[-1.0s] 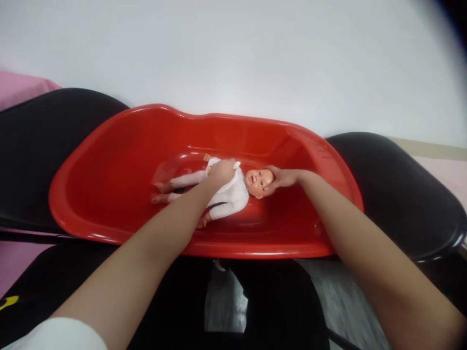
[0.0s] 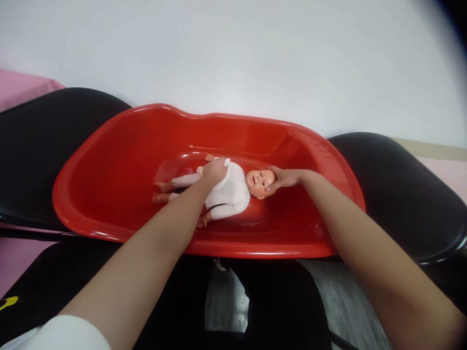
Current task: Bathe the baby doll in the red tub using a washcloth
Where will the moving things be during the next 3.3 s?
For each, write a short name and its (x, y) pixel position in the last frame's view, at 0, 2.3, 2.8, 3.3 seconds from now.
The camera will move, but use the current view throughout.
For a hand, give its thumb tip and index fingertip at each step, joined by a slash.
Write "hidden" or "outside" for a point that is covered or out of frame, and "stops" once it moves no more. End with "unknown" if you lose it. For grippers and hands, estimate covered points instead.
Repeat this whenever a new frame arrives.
small white washcloth: (219, 169) (208, 176) (190, 173) (190, 175)
left hand: (225, 165)/(224, 165) (213, 177)/(212, 176) (197, 178)/(192, 173) (197, 178)/(195, 175)
right hand: (268, 191)/(265, 169) outside/(152, 330) outside outside

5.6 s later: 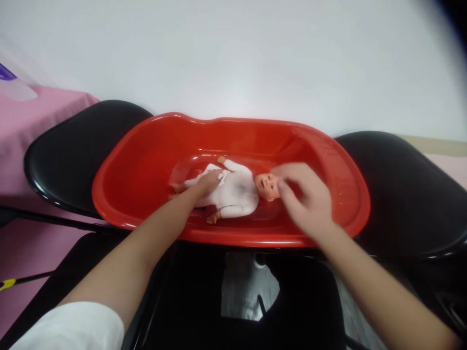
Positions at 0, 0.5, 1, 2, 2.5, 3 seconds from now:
small white washcloth: hidden (202, 171) (207, 174) (211, 172) (186, 173) (223, 176)
right hand: (280, 187)/(271, 177) (269, 196)/(269, 165) (270, 201)/(267, 172) stops

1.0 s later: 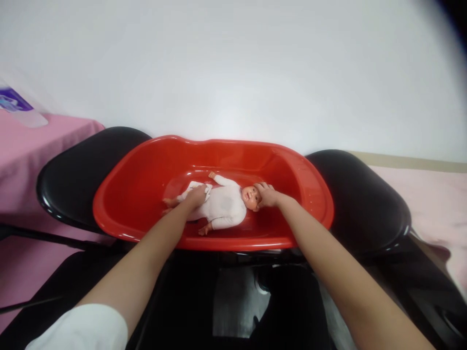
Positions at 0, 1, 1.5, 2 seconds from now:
small white washcloth: (199, 189) (203, 186) (180, 188) (213, 190)
left hand: (209, 192)/(207, 191) (214, 188)/(215, 188) (194, 186)/(190, 188) (224, 190)/(224, 187)

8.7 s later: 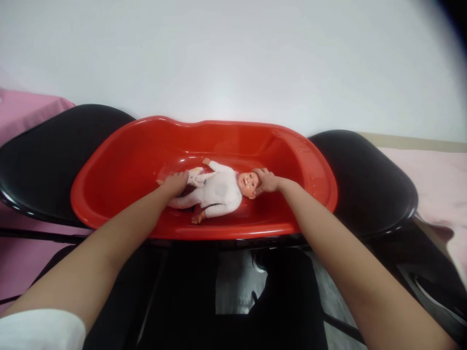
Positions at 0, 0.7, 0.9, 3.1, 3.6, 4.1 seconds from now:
small white washcloth: (194, 177) (211, 175) (208, 175) hidden (191, 187) (216, 186)
left hand: (193, 184)/(187, 175) (210, 184)/(212, 180) (212, 188)/(207, 185) unknown

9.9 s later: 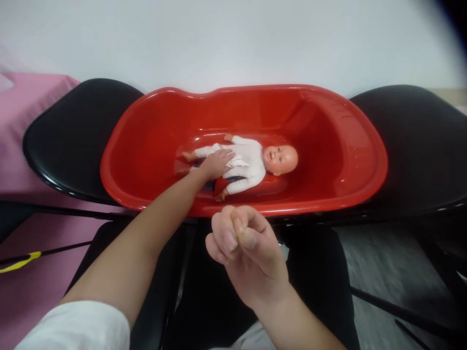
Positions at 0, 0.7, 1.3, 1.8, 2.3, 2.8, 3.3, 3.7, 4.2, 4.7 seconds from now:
small white washcloth: (232, 160) (216, 142) (216, 142) (216, 142) (216, 142) (216, 142) (216, 142) (216, 142) (216, 142) (224, 155)
left hand: (233, 166)/(236, 155) (249, 153)/(252, 156) (250, 156)/(252, 163) (247, 163)/(239, 171) (234, 153)/(231, 162) (238, 149)/(238, 157) (241, 150)/(242, 158) (248, 155)/(245, 165) (247, 155)/(245, 165) (239, 166)/(237, 152)
right hand: (240, 229)/(241, 238) (271, 153)/(267, 159) (255, 148)/(255, 157) (249, 162)/(251, 169) (247, 159)/(237, 151) (254, 150)/(240, 145) (252, 150)/(244, 150) (251, 150)/(250, 157) (253, 148)/(250, 155) (251, 147)/(243, 155)

